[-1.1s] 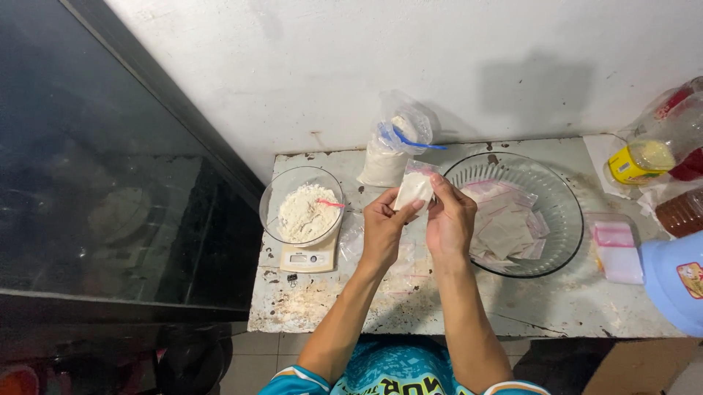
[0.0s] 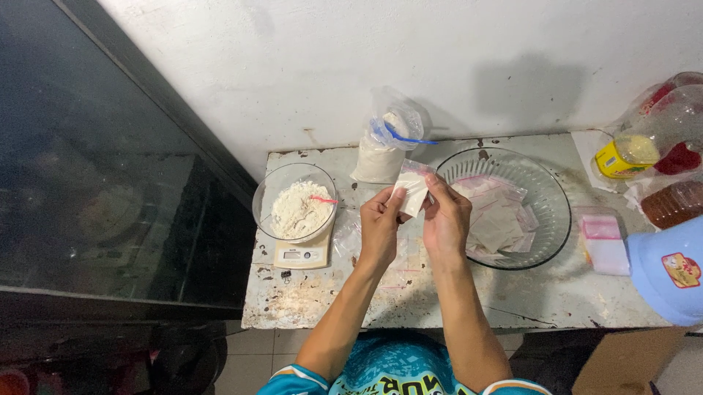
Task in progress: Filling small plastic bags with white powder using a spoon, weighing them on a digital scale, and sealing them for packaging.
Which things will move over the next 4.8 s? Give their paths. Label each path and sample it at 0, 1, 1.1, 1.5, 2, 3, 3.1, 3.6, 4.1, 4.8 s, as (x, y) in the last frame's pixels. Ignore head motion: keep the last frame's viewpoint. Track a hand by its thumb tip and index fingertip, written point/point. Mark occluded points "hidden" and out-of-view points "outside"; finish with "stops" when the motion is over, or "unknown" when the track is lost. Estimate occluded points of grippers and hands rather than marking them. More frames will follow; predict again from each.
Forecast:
small zip bag of white powder: (412, 189) (397, 184) (397, 184) (397, 188) (396, 189) (406, 194) (408, 193) (419, 199) (428, 201) (438, 200)
left hand: (392, 188)/(400, 185) (388, 186)/(393, 182) (391, 187)/(394, 183) (401, 193)/(402, 187) (399, 187)/(400, 179) (400, 187)/(410, 180) (402, 187)/(410, 180) (410, 194)/(420, 187) (422, 192)/(432, 186) (424, 201)/(432, 197)
right hand: (426, 177)/(425, 173) (396, 200)/(394, 205) (401, 200)/(396, 204) (405, 205)/(400, 209) (405, 206)/(401, 210) (407, 185)/(405, 183) (411, 184)/(409, 181) (422, 189)/(415, 184) (442, 196)/(429, 189) (433, 202)/(446, 184)

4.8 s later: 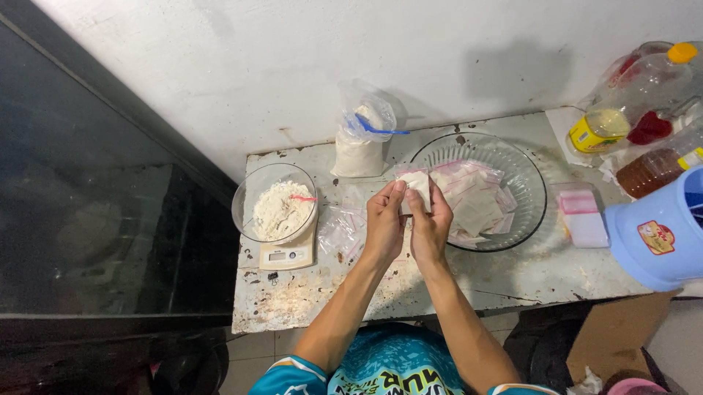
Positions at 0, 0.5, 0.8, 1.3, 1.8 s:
left hand: (401, 191)/(409, 186) (404, 183)/(414, 180) (385, 172)/(427, 174) (419, 181)/(428, 179) (422, 170)/(428, 171)
right hand: (406, 191)/(418, 172) (460, 189)/(437, 175) (480, 185)/(446, 173) (465, 181)/(436, 178) (436, 193)/(425, 191)

